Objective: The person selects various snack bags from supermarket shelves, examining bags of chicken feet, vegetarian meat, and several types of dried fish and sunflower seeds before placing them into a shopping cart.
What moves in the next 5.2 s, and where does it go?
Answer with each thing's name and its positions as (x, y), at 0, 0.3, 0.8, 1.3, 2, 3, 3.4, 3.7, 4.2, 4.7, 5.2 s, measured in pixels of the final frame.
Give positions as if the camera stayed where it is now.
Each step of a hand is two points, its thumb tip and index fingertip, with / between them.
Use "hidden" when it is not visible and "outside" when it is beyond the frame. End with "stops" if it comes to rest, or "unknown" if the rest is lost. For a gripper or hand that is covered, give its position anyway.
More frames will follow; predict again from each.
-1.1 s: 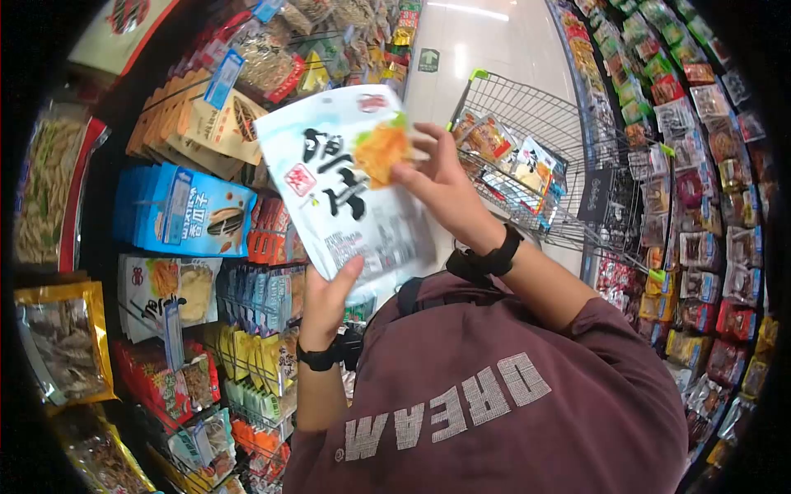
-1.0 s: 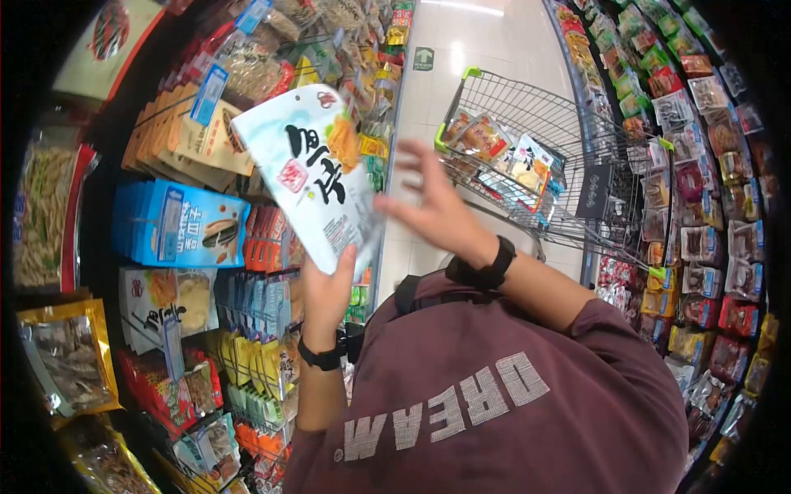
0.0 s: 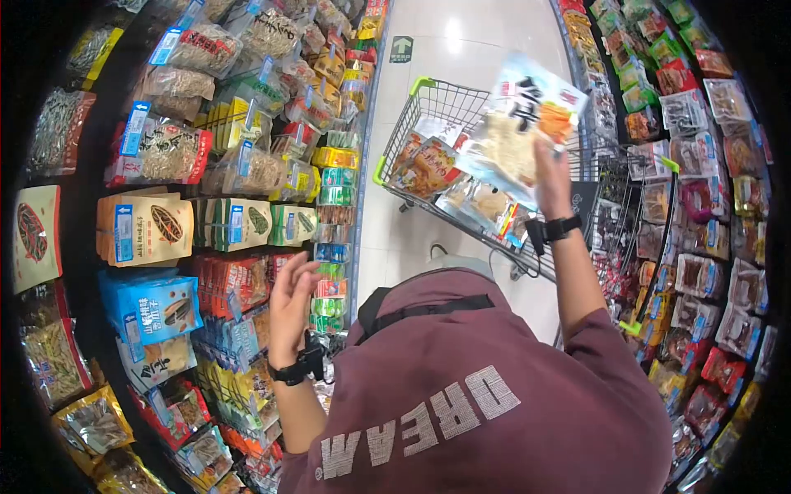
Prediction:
white dried fish snack bag: (524, 127) (533, 148) (469, 188) hidden hidden (469, 199) stops
blue sunflower seed bag: (161, 309) (161, 309) (161, 309) (162, 309) (173, 319) (234, 290) (308, 244) (380, 202) (503, 177) (514, 166) (514, 166)
left hand: (308, 274)/(306, 254) (315, 274)/(312, 258) (242, 308)/(222, 304) (172, 324)/(171, 333) (176, 355)/(169, 352) (238, 378)/(218, 353) (255, 348)/(239, 308) (310, 302)/(292, 263) (282, 268)/(276, 256) (178, 278)/(168, 297) (159, 306)/(163, 316)
right hand: (537, 144)/(542, 136) (533, 163)/(543, 158) (473, 195)/(473, 195) (395, 221)/(391, 219) (297, 309)/(294, 305) (234, 368)/(228, 321) (277, 316)/(282, 281) (369, 253)/(385, 213) (512, 201)/(514, 191) (485, 245)/(480, 239) (487, 240)/(482, 223)

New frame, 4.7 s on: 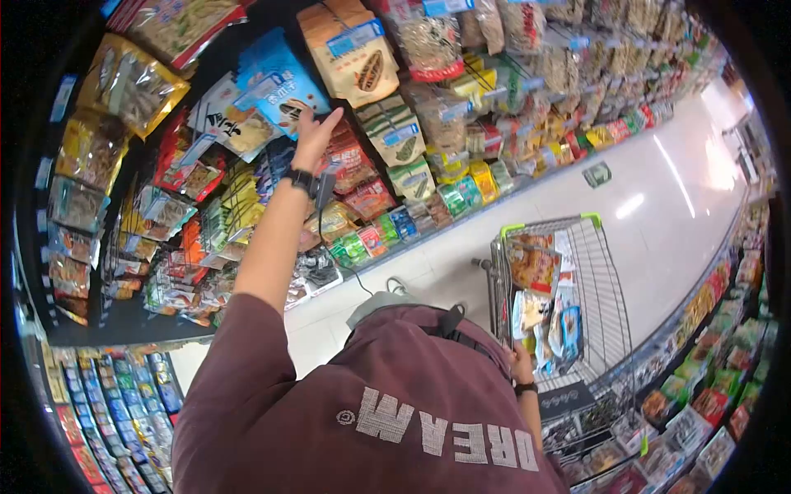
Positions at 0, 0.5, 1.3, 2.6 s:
blue sunflower seed bag: (287, 100) (288, 98) (316, 151) (412, 182)
left hand: (340, 111)/(310, 108) (295, 103)/(282, 110) (302, 203)/(306, 167) (376, 190)/(400, 175)
right hand: (504, 348)/(506, 342) (510, 348)/(520, 336) (310, 203)/(326, 168) (417, 202)/(439, 194)

